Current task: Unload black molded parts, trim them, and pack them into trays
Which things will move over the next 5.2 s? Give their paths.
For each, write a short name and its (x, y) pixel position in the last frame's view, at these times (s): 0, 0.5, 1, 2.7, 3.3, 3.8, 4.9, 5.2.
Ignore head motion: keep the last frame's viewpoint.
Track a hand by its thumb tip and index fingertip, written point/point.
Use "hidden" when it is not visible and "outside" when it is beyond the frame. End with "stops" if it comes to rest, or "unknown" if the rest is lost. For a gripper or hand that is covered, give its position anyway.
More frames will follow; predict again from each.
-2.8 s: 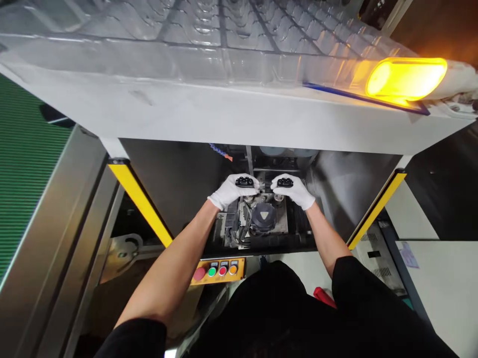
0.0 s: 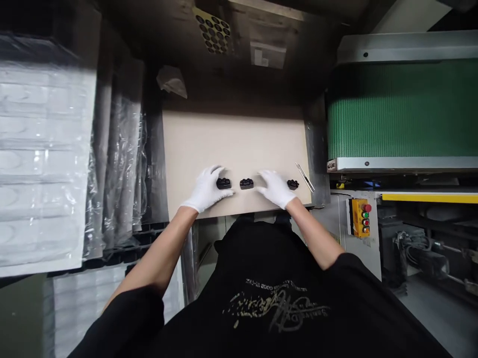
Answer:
black molded part: (223, 183) (224, 185) (224, 185) (224, 185) (224, 185) (224, 185) (217, 193) (215, 195)
black molded part: hidden (280, 186) (388, 233) hidden hidden hidden hidden hidden
black molded part: (293, 184) (306, 192) hidden hidden hidden hidden hidden hidden
left hand: (236, 192)/(230, 174) (286, 192)/(283, 182) (398, 234)/(389, 229) (477, 269)/(466, 262) outside (460, 256)/(453, 251) unknown
right hand: (262, 188)/(260, 177) (301, 197)/(301, 192) unknown

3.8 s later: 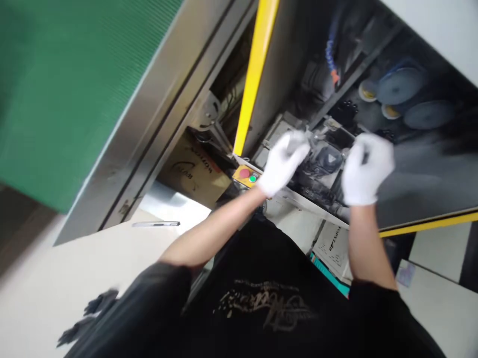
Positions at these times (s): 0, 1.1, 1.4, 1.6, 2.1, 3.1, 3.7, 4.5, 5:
black molded part: (75, 332) outside outside outside outside (187, 357) outside hidden hidden
black air blow gun: hidden hidden hidden (219, 222) (214, 260) (208, 284) (205, 297) (188, 294) (177, 292)

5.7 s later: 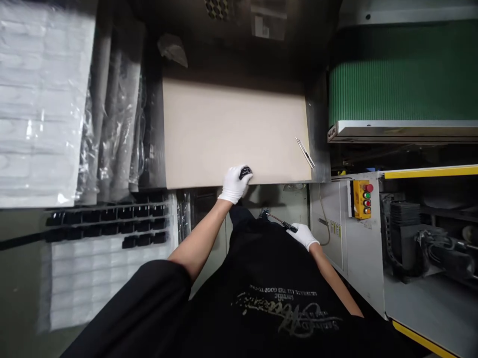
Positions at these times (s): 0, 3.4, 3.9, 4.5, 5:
black air blow gun: (288, 227) (317, 191) hidden hidden hidden
black molded part: hidden outside outside (441, 161) (376, 190)
left hand: (250, 174)/(248, 168) (163, 235)/(153, 239) unknown
right hand: (288, 232)/(289, 234) (314, 186)/(317, 186) (313, 197)/(315, 196) outside (375, 185)/(366, 176)

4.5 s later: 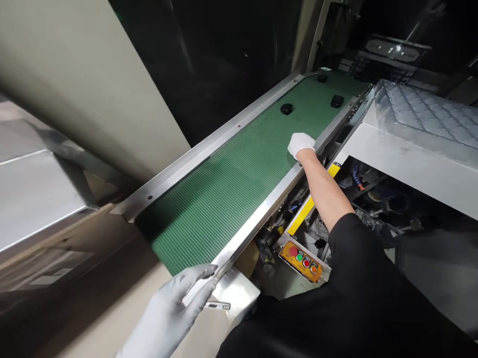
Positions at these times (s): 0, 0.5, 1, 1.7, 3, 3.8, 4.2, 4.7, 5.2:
black molded part: (290, 215) (283, 275) (247, 314) outside hidden hidden hidden hidden hidden
black molded part: (287, 108) (287, 108) (248, 166) outside hidden hidden hidden hidden hidden
left hand: (216, 278)/(215, 273) (283, 115)/(270, 112) unknown
right hand: (291, 146)/(291, 143) (273, 283)/(264, 275) unknown

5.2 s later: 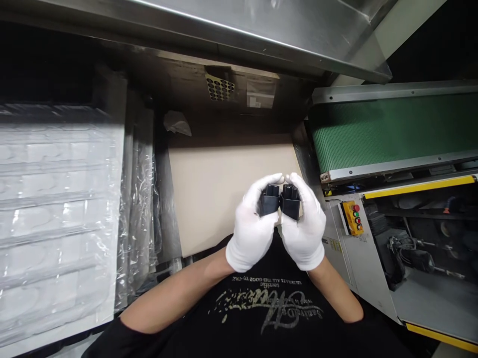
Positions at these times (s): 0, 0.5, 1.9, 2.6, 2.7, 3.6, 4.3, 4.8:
black molded part: (291, 202) (280, 197) (292, 218) (288, 217) (286, 218) (274, 211) (264, 207) (267, 210)
black molded part: (270, 200) (264, 197) (257, 218) (253, 216) (253, 216) (244, 210) (248, 207) (249, 210)
left hand: (281, 208)/(281, 180) (271, 208)/(272, 174) (277, 227)/(258, 184) (273, 226)/(255, 185) (271, 228)/(253, 185) (258, 217)/(243, 180) (252, 206)/(247, 179) (251, 210)/(248, 188)
right hand: (279, 205)/(288, 178) (273, 206)/(279, 170) (278, 224)/(298, 194) (278, 222)/(298, 193) (276, 222)/(297, 193) (267, 215)/(280, 183) (267, 206)/(255, 180) (271, 209)/(256, 189)

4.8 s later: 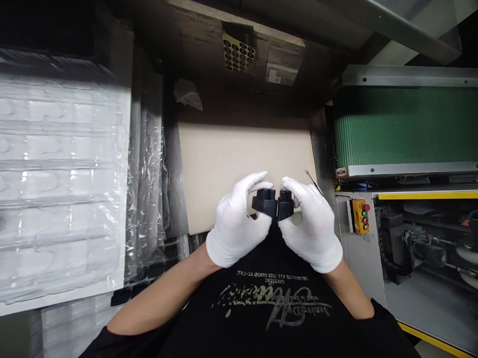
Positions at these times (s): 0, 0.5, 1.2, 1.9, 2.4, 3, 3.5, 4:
black molded part: (285, 205) (285, 208) (294, 197) (293, 210) (288, 212) (288, 217) (295, 218) (301, 220)
black molded part: (264, 202) (268, 207) (257, 194) (266, 217) (256, 214) (257, 217) (267, 214) (270, 217)
left hand: (266, 201)/(266, 177) (271, 207)/(262, 197) (260, 186)/(267, 189) (283, 220)/(285, 208) (280, 225)/(279, 207) (280, 228)/(278, 210) (287, 228)/(285, 208) (290, 228)/(290, 212)
right hand: (288, 203)/(277, 180) (288, 207)/(277, 184) (302, 198)/(292, 189) (290, 211)/(284, 206) (275, 219)/(278, 208) (281, 216)/(285, 218) (284, 223)/(286, 211) (291, 224)/(289, 206)

